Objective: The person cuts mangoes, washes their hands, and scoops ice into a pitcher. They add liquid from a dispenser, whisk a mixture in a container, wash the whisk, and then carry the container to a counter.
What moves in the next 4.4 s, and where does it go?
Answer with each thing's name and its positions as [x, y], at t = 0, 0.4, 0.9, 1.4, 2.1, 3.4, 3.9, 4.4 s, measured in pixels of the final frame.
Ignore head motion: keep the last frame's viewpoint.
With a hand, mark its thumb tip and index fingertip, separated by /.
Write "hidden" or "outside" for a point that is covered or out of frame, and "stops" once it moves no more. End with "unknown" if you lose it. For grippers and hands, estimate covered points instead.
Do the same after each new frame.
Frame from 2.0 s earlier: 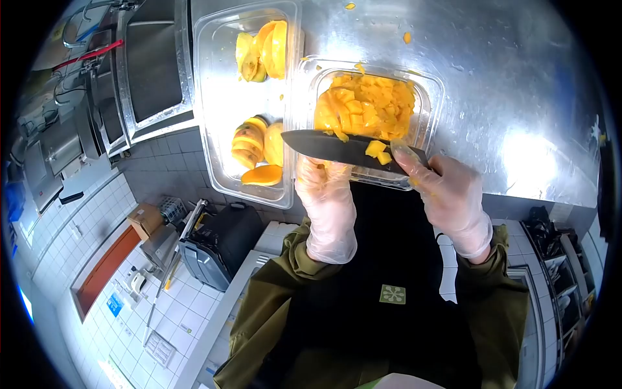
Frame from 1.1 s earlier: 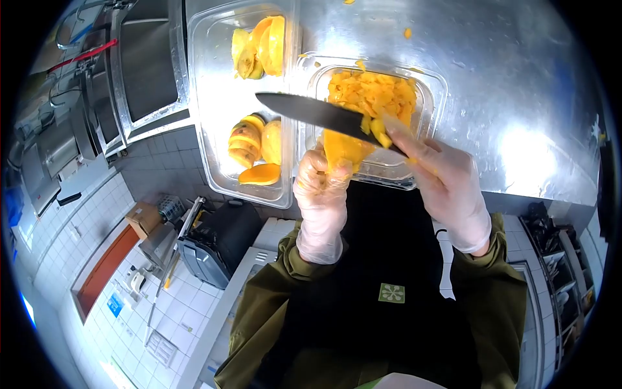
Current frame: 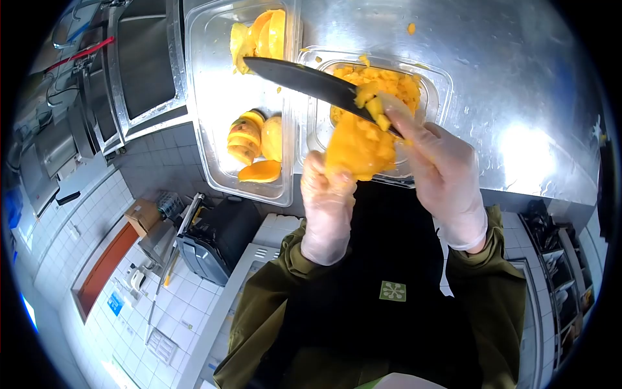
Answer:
black-handled kitchen knife: [348, 96] [356, 155] [347, 127] [362, 134] [340, 130] [354, 138] [362, 140] [351, 130]
peeled mango trimmed to the pit: [360, 144] [335, 122] [339, 139] [334, 132] [336, 145] [338, 132] [347, 140] [347, 141]
left hand: [346, 172]/[333, 166] [335, 152]/[320, 121] [348, 180]/[327, 134] [325, 172]/[310, 123] [344, 180]/[318, 131] [338, 179]/[330, 147] [332, 182]/[333, 137] [341, 189]/[332, 148]
right hand: [413, 144]/[395, 111] [406, 187]/[391, 156] [400, 168]/[381, 137] [412, 172]/[401, 143] [394, 163]/[374, 134] [411, 162]/[384, 135] [413, 167]/[400, 133] [408, 157]/[387, 130]

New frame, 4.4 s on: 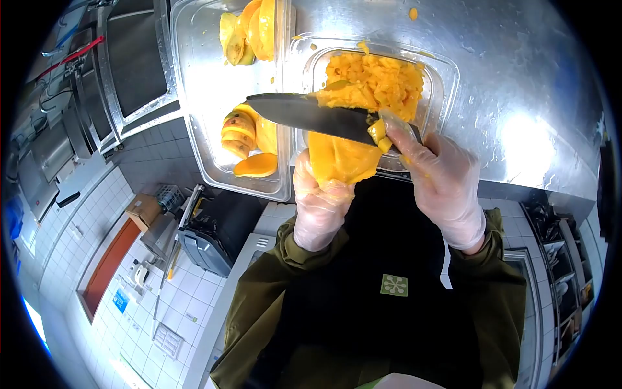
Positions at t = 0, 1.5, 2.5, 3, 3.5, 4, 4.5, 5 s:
black-handled kitchen knife: [350, 123] [372, 104] [368, 103] [370, 133] [389, 107] [385, 122] [371, 158] [370, 139]
peeled mango trimmed to the pit: [345, 136] [352, 141] [356, 156] [331, 117] [334, 115] [348, 110] [362, 98] [357, 89]
left hand: [340, 190]/[329, 143] [347, 203]/[318, 133] [347, 206]/[348, 159] [327, 165]/[295, 117] [327, 157]/[309, 115] [331, 141]/[336, 120] [328, 150]/[332, 115] [341, 153]/[346, 127]
right hand: [411, 151]/[388, 123] [426, 154]/[411, 121] [415, 155]/[401, 122] [411, 176]/[406, 147] [421, 160]/[420, 127] [416, 177]/[414, 149] [412, 203]/[404, 178] [417, 185]/[407, 160]

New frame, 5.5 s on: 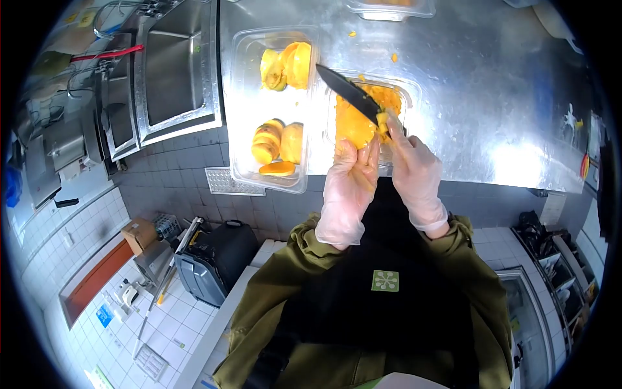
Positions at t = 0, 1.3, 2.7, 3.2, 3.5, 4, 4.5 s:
black-handled kitchen knife: [369, 108] [433, 158] [415, 119] [395, 128] [408, 138] [326, 121] [399, 99]
peeled mango trimmed to the pit: [355, 119] [275, 107] stops
plump peeled mango piece: [292, 143] [292, 143] [292, 143] [297, 134] [302, 127] [311, 112] [369, 118]
left hand: [343, 140]/[351, 123] [358, 117]/[365, 110] [335, 139]/[337, 133] [294, 134]/[291, 129] [295, 142]/[290, 132] [286, 136]/[283, 106] [308, 97]/[356, 92]
right hand: [396, 148]/[388, 125] [440, 185]/[465, 152] [414, 155]/[409, 135] [396, 161]/[394, 136] [406, 171]/[402, 151] [333, 140]/[323, 138] [384, 134]/[393, 114]

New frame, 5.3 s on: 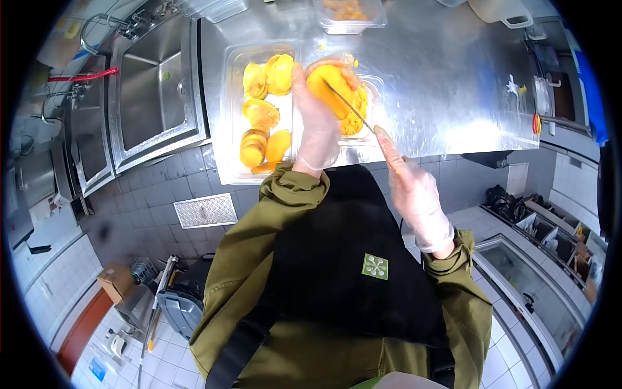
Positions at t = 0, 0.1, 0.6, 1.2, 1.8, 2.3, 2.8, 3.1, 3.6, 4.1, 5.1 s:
black-handled kitchen knife: [365, 124] [369, 131] [357, 126] [363, 135] [371, 145] [375, 127] [378, 131] [380, 141] [381, 125] [388, 128] [369, 104]
plump peeled mango piece: [330, 91] [328, 91] [319, 90] [312, 89] [311, 91] [319, 94] [321, 93] [315, 93] [317, 89] [312, 88] [353, 92]
left hand: [293, 65]/[341, 67] [289, 65]/[337, 67] [287, 65]/[331, 62] [282, 63]/[327, 59] [285, 65]/[326, 60] [291, 65]/[335, 67] [303, 65]/[347, 67] [295, 64]/[341, 68] [304, 61]/[349, 69] [293, 57]/[337, 63] [330, 73]/[359, 65]
right hand: [398, 173]/[381, 133] [399, 177]/[383, 138] [393, 180]/[377, 140] [400, 187]/[385, 147] [409, 187]/[390, 154] [405, 179]/[392, 138] [410, 186]/[401, 145] [407, 189]/[398, 151] [410, 181]/[400, 141] [412, 183]/[408, 143] [386, 125]/[389, 123]

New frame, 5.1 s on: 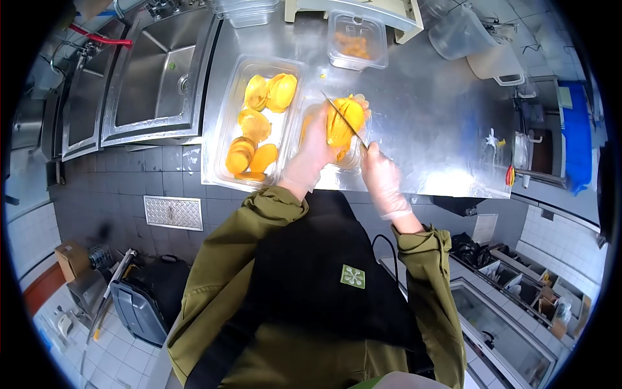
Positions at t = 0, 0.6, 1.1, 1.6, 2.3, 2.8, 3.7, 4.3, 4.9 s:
black-handled kitchen knife: [357, 135] [355, 139] [347, 134] [345, 131] [340, 130] [360, 126] [363, 131] [369, 123] [370, 125]
right hand: [368, 156]/[372, 155] [358, 154]/[364, 151] [352, 154]/[358, 147] [351, 149]/[356, 143] [349, 148]/[355, 143] [367, 143]/[372, 142] [367, 147]/[375, 145] [373, 143]/[382, 135] [373, 143]/[380, 138]

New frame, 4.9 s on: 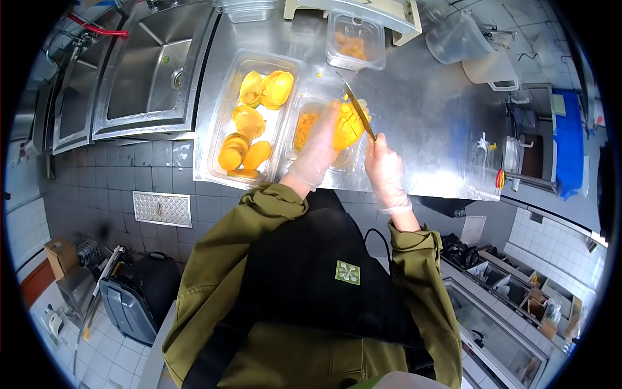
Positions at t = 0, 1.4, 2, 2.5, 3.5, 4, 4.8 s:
black-handled kitchen knife: [366, 125] [376, 122] [359, 129] [338, 139] [329, 141] [335, 140] [337, 131]
plump peeled mango piece: [351, 124] [351, 117] [333, 130] [327, 127] [322, 128] [324, 130] [328, 138]
left hand: [336, 102]/[359, 104] [337, 131]/[341, 130] [325, 136]/[329, 126] [323, 128]/[324, 118] [330, 144]/[330, 132] stops
right hand: [369, 143]/[376, 138] [367, 120]/[367, 130] [360, 139]/[349, 145] [352, 164]/[349, 142] [348, 163]/[341, 145] [357, 153]/[346, 141] [358, 144]/[347, 130]

